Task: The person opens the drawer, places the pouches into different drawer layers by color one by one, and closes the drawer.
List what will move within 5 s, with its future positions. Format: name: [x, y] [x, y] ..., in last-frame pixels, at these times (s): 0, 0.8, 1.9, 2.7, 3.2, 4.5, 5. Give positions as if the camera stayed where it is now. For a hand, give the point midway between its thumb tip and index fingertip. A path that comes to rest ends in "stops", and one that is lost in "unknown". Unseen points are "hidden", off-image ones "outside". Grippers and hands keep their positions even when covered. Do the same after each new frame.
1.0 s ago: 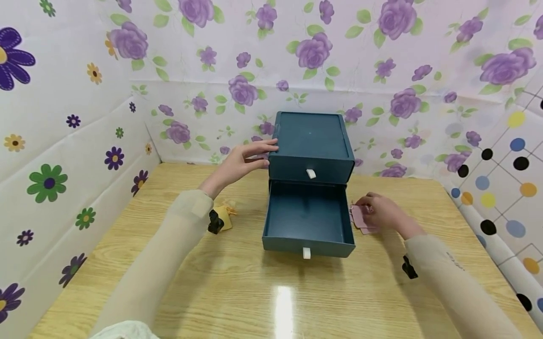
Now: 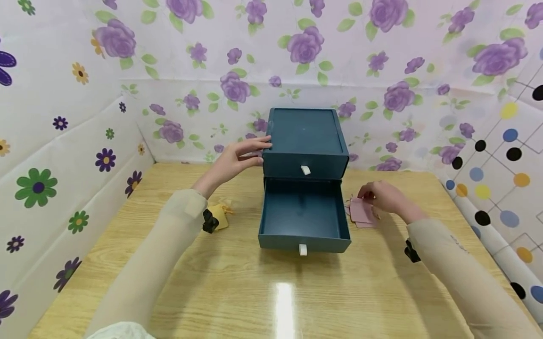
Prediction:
pink drawstring pouch: [361, 211] [367, 202] [369, 174] [303, 198] [287, 212] [286, 221] [286, 221]
right hand: [358, 199] [363, 187] [364, 159] [292, 183] [275, 198] [273, 209] [270, 201]

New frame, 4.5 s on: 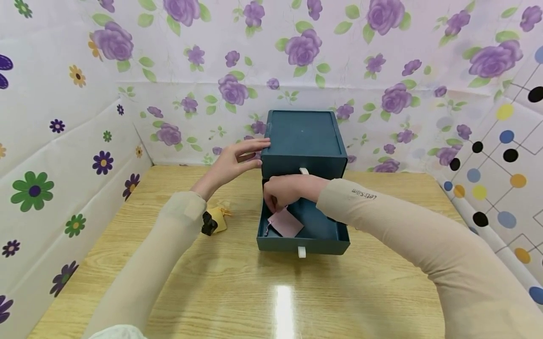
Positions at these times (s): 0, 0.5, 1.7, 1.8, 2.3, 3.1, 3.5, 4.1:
right hand: [272, 211] [268, 203] [305, 140] [315, 133] [349, 127] [357, 162] [357, 181] [353, 204]

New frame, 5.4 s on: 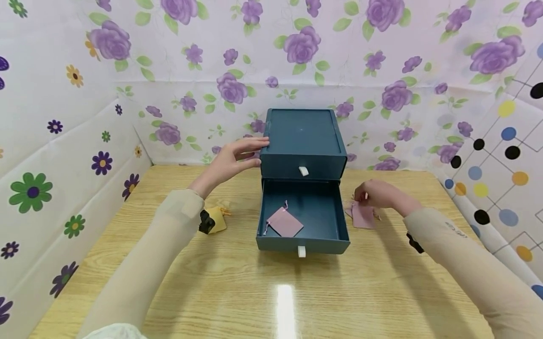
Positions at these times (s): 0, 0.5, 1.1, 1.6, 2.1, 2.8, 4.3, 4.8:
pink drawstring pouch: [363, 215] [367, 203] [378, 173] [372, 140] [344, 136] [311, 166] [289, 215] [290, 222]
right hand: [353, 202] [358, 188] [368, 158] [362, 125] [334, 120] [297, 151] [274, 202] [273, 211]

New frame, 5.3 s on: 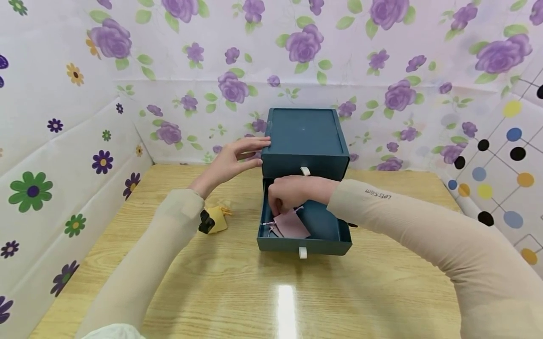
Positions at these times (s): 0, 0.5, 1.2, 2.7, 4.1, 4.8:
right hand: [274, 213] [275, 215] [276, 215] [272, 205] [348, 114] [369, 145]

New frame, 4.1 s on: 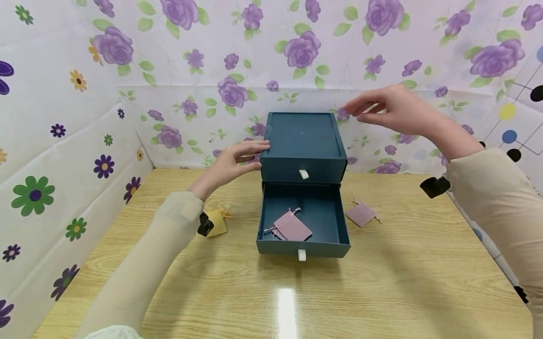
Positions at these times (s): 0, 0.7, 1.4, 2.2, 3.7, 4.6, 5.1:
pink drawstring pouch: [361, 215] [361, 215] [361, 215] [361, 215] [361, 214] [367, 213] [374, 190]
right hand: [345, 117] [366, 147] [359, 178] [357, 200] [359, 206] [366, 203] [373, 178]

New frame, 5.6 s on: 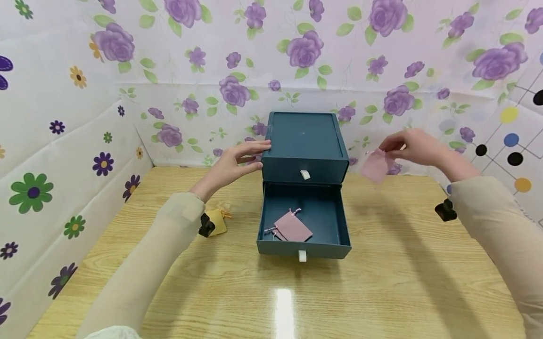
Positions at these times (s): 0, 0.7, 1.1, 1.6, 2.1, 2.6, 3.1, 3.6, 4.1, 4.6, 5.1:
pink drawstring pouch: [377, 166] [371, 128] [342, 131] [313, 150] [302, 186] [295, 203] [289, 216] [289, 220] [291, 224] stops
right hand: [377, 154] [370, 115] [339, 116] [308, 134] [291, 172] [284, 190] [277, 202] [277, 206] [279, 212] stops

